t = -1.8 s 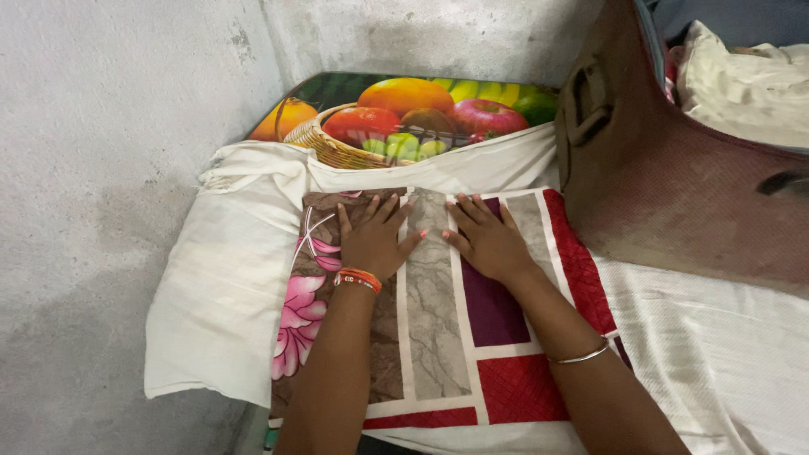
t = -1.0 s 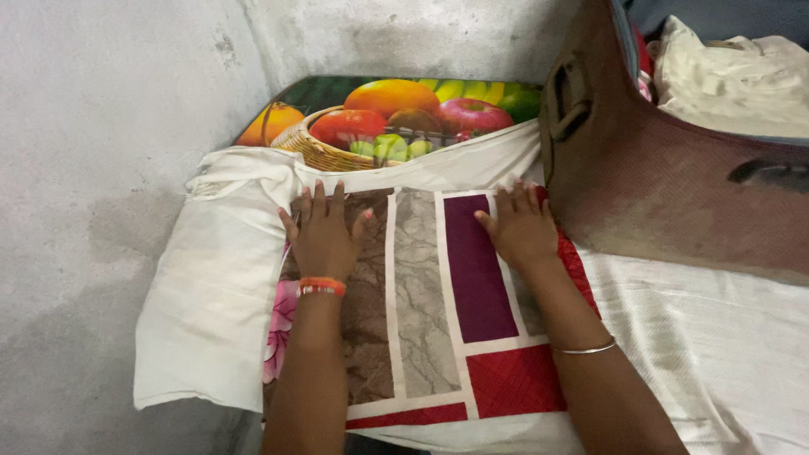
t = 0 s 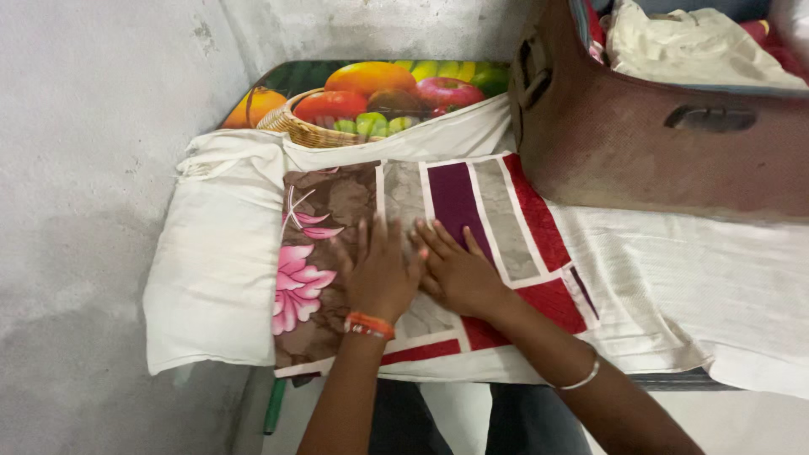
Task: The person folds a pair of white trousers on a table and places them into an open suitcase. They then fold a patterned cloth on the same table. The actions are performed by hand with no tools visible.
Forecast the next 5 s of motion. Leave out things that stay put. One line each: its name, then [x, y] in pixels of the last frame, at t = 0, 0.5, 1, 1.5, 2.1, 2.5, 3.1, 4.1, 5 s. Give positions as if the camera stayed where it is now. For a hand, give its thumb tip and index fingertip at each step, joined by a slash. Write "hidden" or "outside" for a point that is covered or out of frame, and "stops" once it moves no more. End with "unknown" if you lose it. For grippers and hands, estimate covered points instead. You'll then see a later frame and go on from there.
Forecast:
left hand: [425, 249]/[399, 213] [370, 263]/[344, 228] [358, 263]/[330, 228] [358, 266]/[328, 229] [357, 267]/[327, 230] [357, 267]/[326, 232] [357, 266]/[326, 230] [311, 266]/[297, 243] [280, 358]/[294, 348]
right hand: [417, 276]/[418, 232] [521, 271]/[535, 230] [538, 260]/[561, 222] [531, 312]/[547, 264] [516, 307]/[533, 261] [516, 265]/[514, 251] [520, 258]/[521, 256] [537, 295]/[551, 256] [578, 301]/[593, 300]

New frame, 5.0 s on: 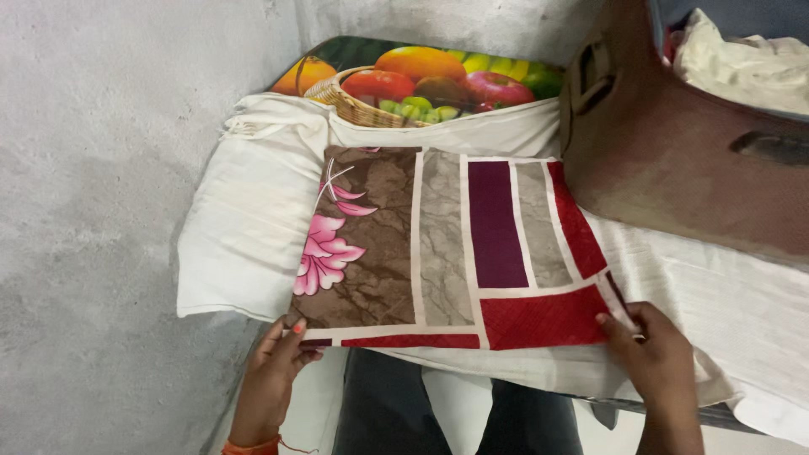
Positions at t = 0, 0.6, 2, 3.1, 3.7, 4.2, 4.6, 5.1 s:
brown, red and purple patterned cloth: [449, 246] [450, 330] [495, 290] [492, 293] [497, 296] [484, 297] [489, 291] [494, 291]
left hand: [296, 325]/[309, 317] [102, 312]/[127, 246] [471, 297]/[451, 244] [483, 297]/[464, 241] [435, 286]/[413, 237] [466, 234]/[450, 196] [460, 223]/[441, 185] [445, 282]/[421, 237]
right hand: [601, 318]/[616, 320] outside [538, 323]/[541, 277] [566, 306]/[587, 266] [581, 307]/[601, 270] [533, 236]/[544, 202] [551, 234]/[566, 203] [549, 300]/[571, 258]

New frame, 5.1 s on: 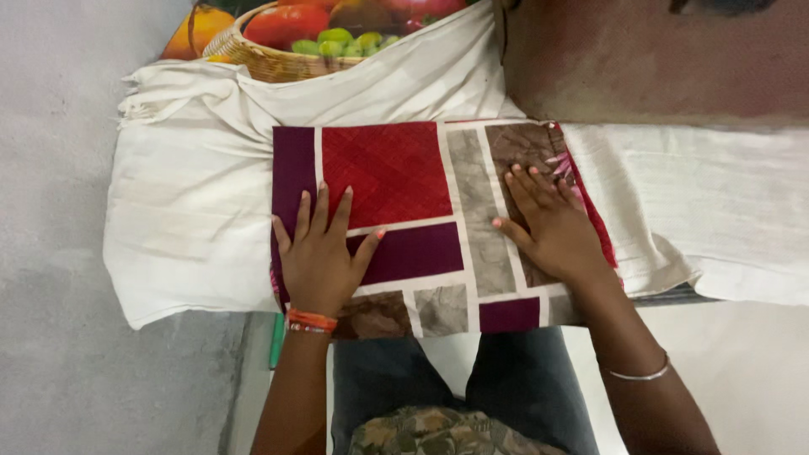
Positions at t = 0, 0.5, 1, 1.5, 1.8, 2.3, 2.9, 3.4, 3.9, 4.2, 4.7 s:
brown, red and purple patterned cloth: [436, 227] [432, 224] [442, 233] [434, 251] [494, 232] [500, 232] [527, 242] [541, 249] [510, 250] [502, 246] [496, 248]
white fringed table cloth: [373, 190] [373, 190] [373, 190] [373, 190] [373, 190] [373, 190] [373, 190] [373, 190] [373, 190] [373, 190] [363, 207]
left hand: [381, 232]/[346, 191] [291, 315]/[264, 307] [308, 323]/[314, 315] [299, 339]/[281, 293] [457, 269]/[442, 250] [566, 370]/[555, 261] [591, 365]/[605, 314] [510, 351]/[500, 273] [475, 347]/[466, 273] [451, 302]/[435, 235] [298, 138]/[282, 119]
right hand: [494, 223]/[511, 174] [521, 247]/[543, 202] [480, 272]/[504, 215] [416, 271]/[424, 210] [443, 276]/[431, 241] [466, 276]/[462, 243] [544, 256]/[532, 242] [633, 220]/[624, 192] [494, 275]/[493, 217] [516, 196]/[521, 162] [500, 168]/[509, 136]

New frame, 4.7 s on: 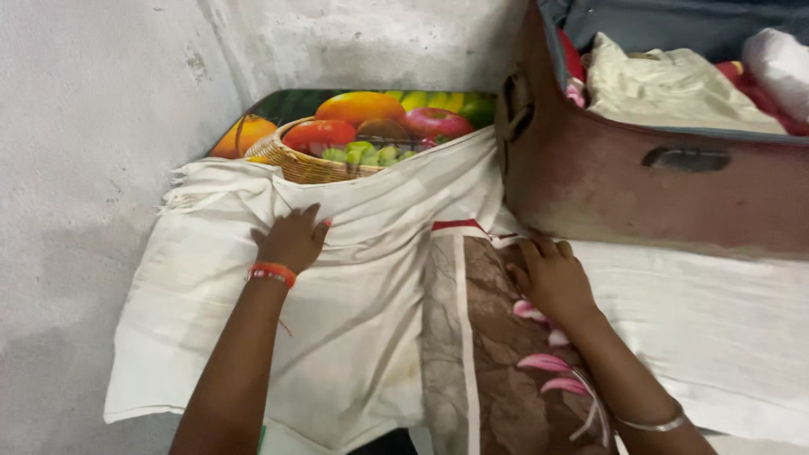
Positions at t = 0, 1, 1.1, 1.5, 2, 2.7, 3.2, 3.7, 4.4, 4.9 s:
brown, red and purple patterned cloth: [506, 348] [492, 309] [492, 311] [495, 350] [493, 338] [425, 316] [430, 322] [430, 328] [426, 323] [435, 324]
white fringed table cloth: [379, 293] [393, 253] [391, 249] [358, 258] stops
left hand: [329, 224]/[316, 206] [310, 136]/[285, 114] [325, 151]/[311, 122] [451, 266]/[429, 255] [401, 276]/[387, 253] [429, 324]/[395, 264] [431, 331]/[394, 271] [429, 321]/[398, 273] [433, 260]/[405, 218] [408, 247]/[404, 219]
right hand: [512, 269]/[521, 241] [513, 293]/[520, 257] [511, 288]/[520, 253] [518, 264]/[530, 241] [612, 262]/[614, 226] [418, 286]/[416, 240] [406, 265]/[402, 226] [466, 233]/[460, 217] [467, 215]/[464, 200] [438, 255]/[453, 209]

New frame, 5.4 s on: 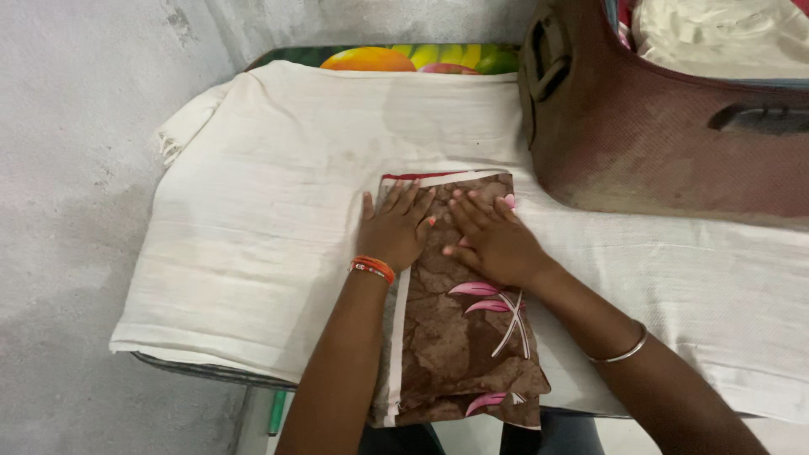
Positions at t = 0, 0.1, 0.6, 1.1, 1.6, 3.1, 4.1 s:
right hand: [448, 249]/[454, 199] [456, 240]/[469, 191] [430, 298]/[431, 233] [431, 317]/[415, 259] [428, 307]/[413, 256] [433, 368]/[395, 337] [466, 254]/[490, 200]

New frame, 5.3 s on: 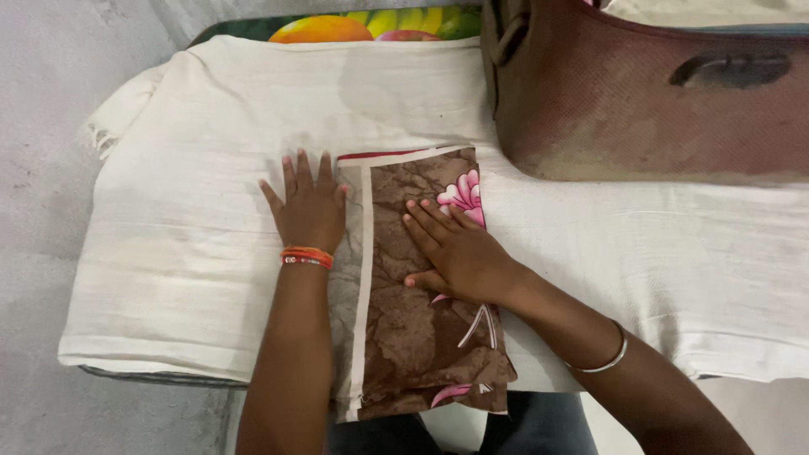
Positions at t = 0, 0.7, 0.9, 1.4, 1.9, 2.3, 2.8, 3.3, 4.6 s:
left hand: [349, 180]/[332, 149] [397, 213]/[384, 173] [373, 199]/[347, 166] [393, 210]/[399, 177] [384, 206]/[371, 163] [382, 210]/[377, 174] stops
right hand: [408, 283]/[408, 215] [409, 286]/[409, 216] [410, 285]/[410, 216] [411, 287]/[411, 217] [413, 285]/[411, 217] [419, 253]/[429, 186] [443, 237]/[448, 184] [386, 326]/[363, 258] [443, 230]/[446, 180]

